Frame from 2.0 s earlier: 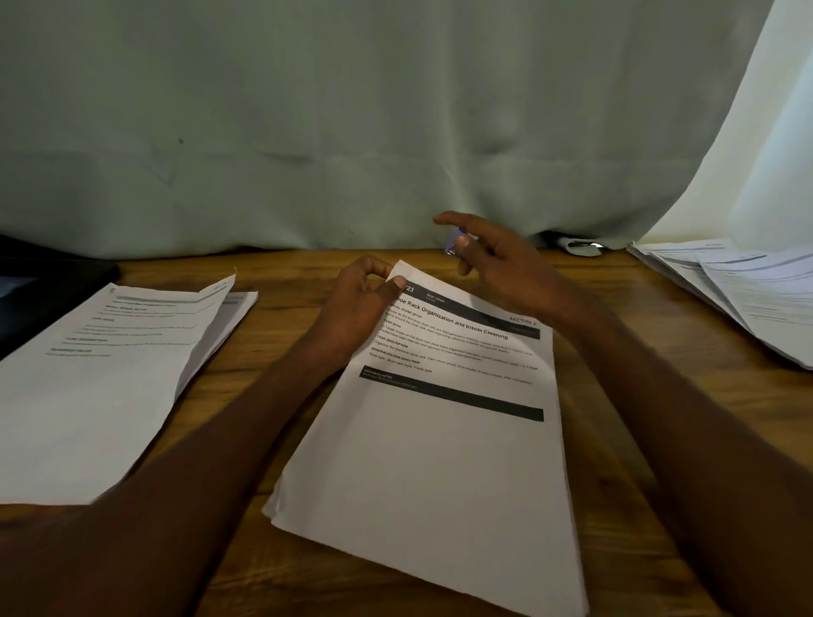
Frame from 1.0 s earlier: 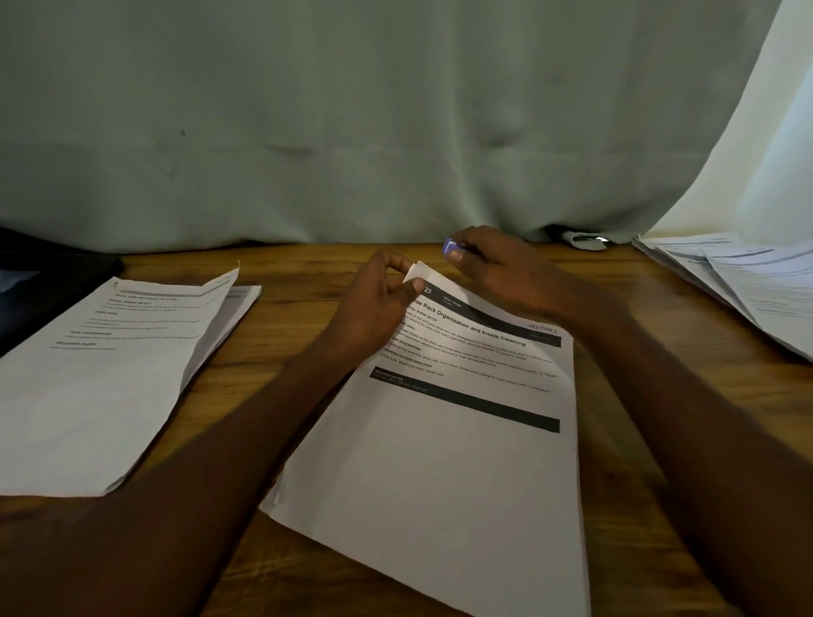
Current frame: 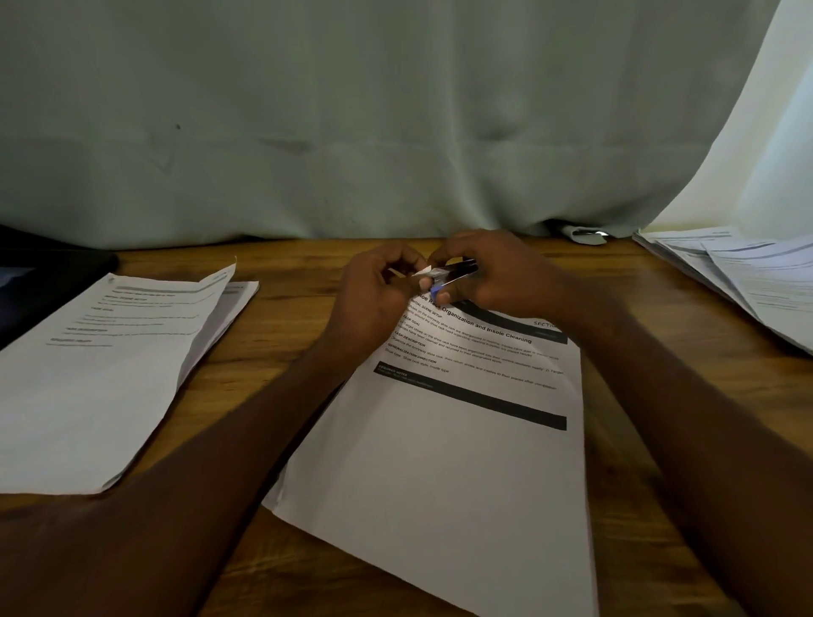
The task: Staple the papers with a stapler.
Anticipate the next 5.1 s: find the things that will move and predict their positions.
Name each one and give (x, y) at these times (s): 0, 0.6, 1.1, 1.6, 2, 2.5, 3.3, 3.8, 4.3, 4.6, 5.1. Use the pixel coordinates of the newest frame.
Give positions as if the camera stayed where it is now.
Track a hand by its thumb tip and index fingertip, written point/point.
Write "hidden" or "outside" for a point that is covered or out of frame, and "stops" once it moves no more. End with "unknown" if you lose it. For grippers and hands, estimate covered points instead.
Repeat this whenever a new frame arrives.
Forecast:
small metal stapler with blue tip: (453, 276) (484, 248) (481, 254) (451, 251) (446, 259) (470, 261) (452, 277) (450, 275) (446, 277) (443, 279) (439, 283)
paper stack with two black bands: (455, 433) (453, 414) (452, 416) (454, 417) (456, 422) (452, 421) (458, 417) stops
left hand: (425, 279)/(427, 273) (410, 271)/(420, 273) (412, 268)/(422, 266) (416, 268)/(410, 258) (428, 276)/(436, 269) (420, 278)/(426, 274) (420, 273)/(423, 264) (420, 271)/(423, 264) (420, 270)/(423, 264) (415, 269)/(413, 263) (436, 299)/(426, 284)
right hand: (433, 293)/(425, 263) (469, 274)/(459, 235) (463, 274)/(456, 246) (439, 264)/(436, 239) (432, 274)/(427, 251) (453, 275)/(447, 250) (434, 291)/(429, 264) (432, 289)/(428, 267) (430, 285)/(427, 271) (430, 282)/(424, 272) (426, 294)/(416, 279)

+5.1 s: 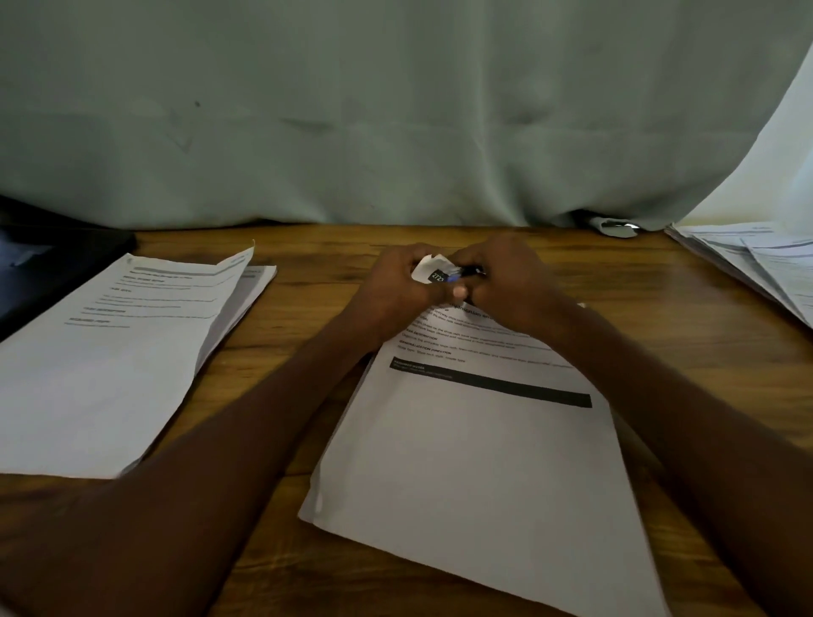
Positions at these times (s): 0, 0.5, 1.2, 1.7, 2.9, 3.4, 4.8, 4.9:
small metal stapler with blue tip: (465, 274) (462, 274) (462, 266) (461, 267) (494, 229) hidden (478, 261) (477, 261)
paper stack with two black bands: (483, 416) (477, 409) (458, 413) (466, 412) (462, 400) (466, 402) stops
left hand: (462, 290)/(452, 274) (449, 293)/(442, 265) (432, 270)/(431, 274) (429, 268)/(425, 278) (429, 261)/(426, 272) (432, 263)/(431, 263) (432, 267)/(427, 273) (432, 267)/(425, 275)
right hand: (451, 284)/(440, 268) (448, 280)/(438, 263) (447, 279)/(447, 261) (447, 277)/(445, 262) (486, 237)/(495, 221) (454, 240)/(454, 239) (442, 262)/(444, 252) (443, 261)/(445, 250)

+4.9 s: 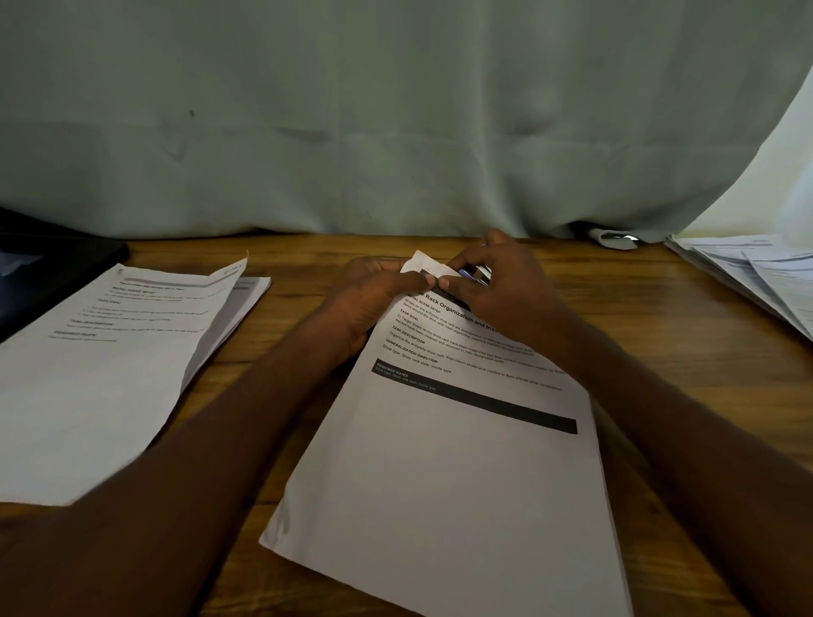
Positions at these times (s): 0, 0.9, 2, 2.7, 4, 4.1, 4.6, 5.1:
small metal stapler with blue tip: (475, 274) (479, 262) (463, 273) (487, 251) (463, 275) (463, 278) (455, 273) (477, 252)
left hand: (429, 279)/(422, 287) (423, 276)/(419, 285) (427, 271)/(422, 287) (437, 281)/(431, 277) (442, 268)/(440, 268) (443, 269)/(440, 268) (438, 267)/(434, 261) (427, 286)/(420, 268)
right hand: (441, 274)/(443, 262) (447, 268)/(449, 260) (434, 279)/(441, 268) (466, 256)/(454, 234) (450, 282)/(442, 268) (448, 286)/(440, 272) (452, 273)/(441, 272) (478, 249)/(468, 232)

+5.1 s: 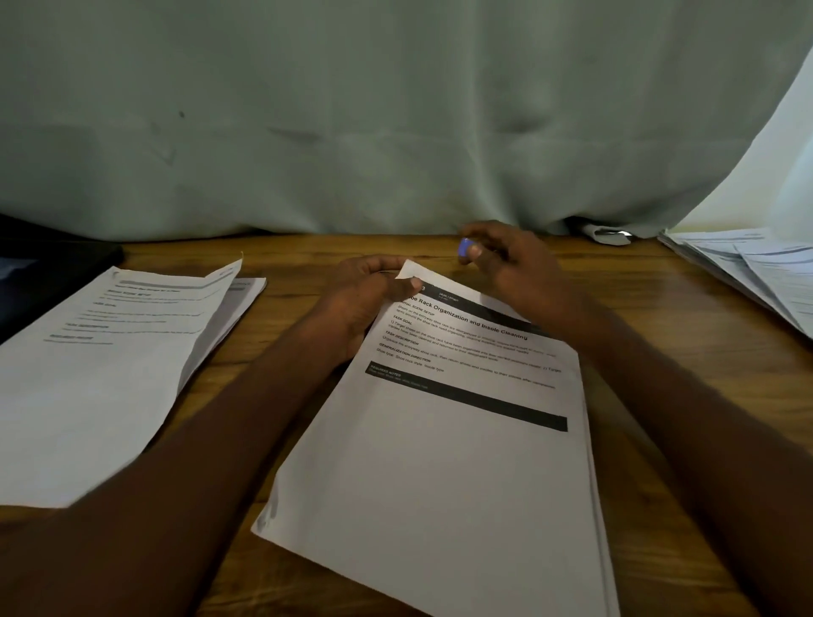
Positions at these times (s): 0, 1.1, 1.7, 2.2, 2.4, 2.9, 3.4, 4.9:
small metal stapler with blue tip: (470, 251) (463, 258) (525, 240) (525, 268) (525, 268) (525, 266) (526, 266) (257, 267)
paper stack with two black bands: (453, 425) (452, 421) (446, 391) (426, 354) (428, 356) (423, 353) (427, 352) (128, 324)
left hand: (420, 285)/(413, 267) (415, 279)/(408, 259) (388, 263)/(383, 243) (357, 244)/(353, 236) (371, 250)/(368, 255) (368, 241)/(360, 250) (369, 245)/(365, 253) outside
right hand: (471, 247)/(460, 231) (465, 253)/(454, 245) (524, 210)/(515, 237) (478, 255)/(476, 257) (476, 262)/(474, 257) (478, 257)/(476, 250) (478, 256)/(478, 251) (222, 289)/(242, 268)

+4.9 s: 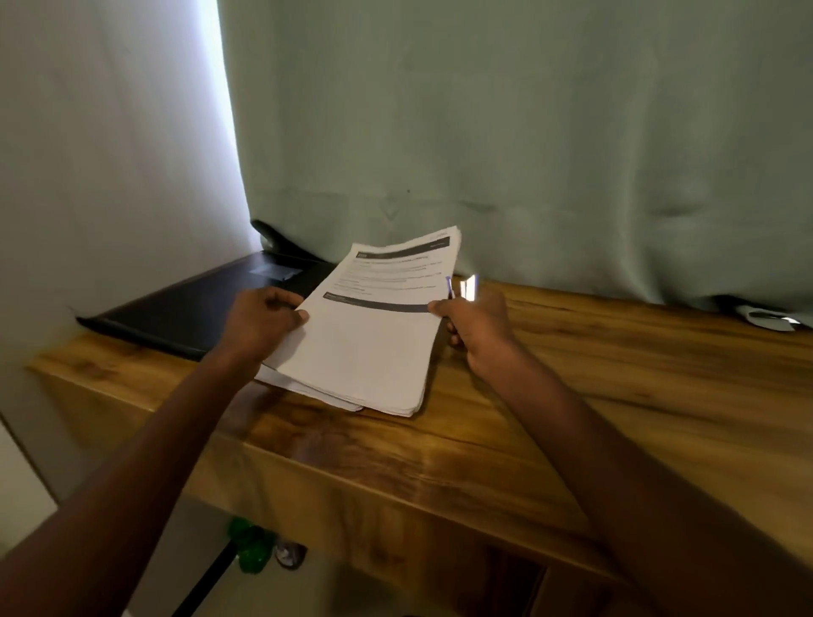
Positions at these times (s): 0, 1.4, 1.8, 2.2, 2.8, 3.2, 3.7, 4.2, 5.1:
small metal stapler with blue tip: (462, 296) outside outside stops
paper stack with two black bands: (375, 318) (407, 330) stops
left hand: (305, 311)/(303, 303) (636, 369)/(624, 361) outside outside outside outside outside outside outside
right hand: (431, 307)/(443, 296) (810, 415)/outside outside outside outside outside outside outside outside

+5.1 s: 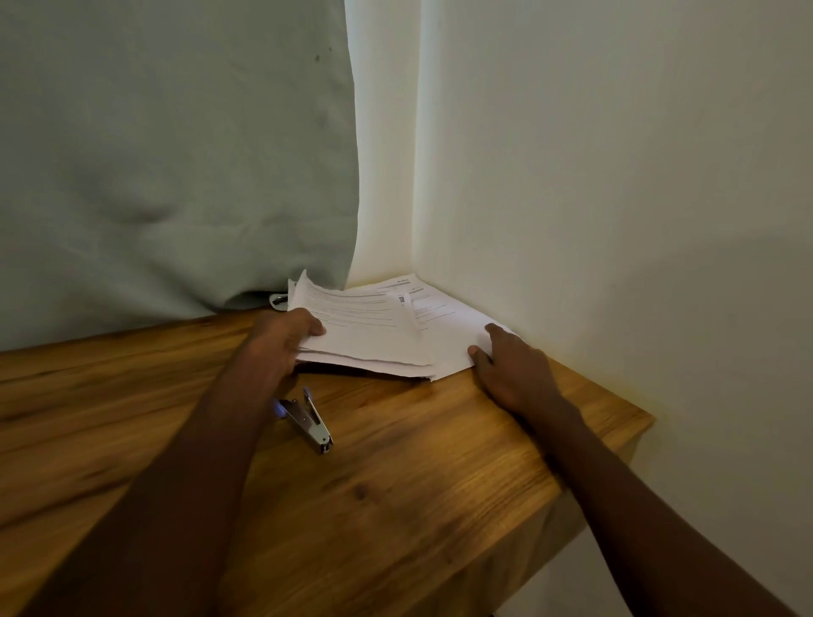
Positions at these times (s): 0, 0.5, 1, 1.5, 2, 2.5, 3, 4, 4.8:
paper stack with thin gray header: (360, 328) (347, 313) (389, 331) (380, 332) (227, 257) outside outside outside outside
left hand: (325, 339)/(313, 332) (303, 356)/(311, 336) (351, 343)/(339, 333) (338, 341)/(339, 330) (185, 338)/(182, 304) outside outside outside outside
right hand: (473, 346)/(488, 326) (473, 355)/(470, 335) (491, 352)/(476, 331) (483, 345)/(476, 331) (467, 326)/(456, 333) (110, 312)/(127, 290) (22, 268)/(50, 231) (96, 294)/(98, 273) (1, 304)/(1, 283)

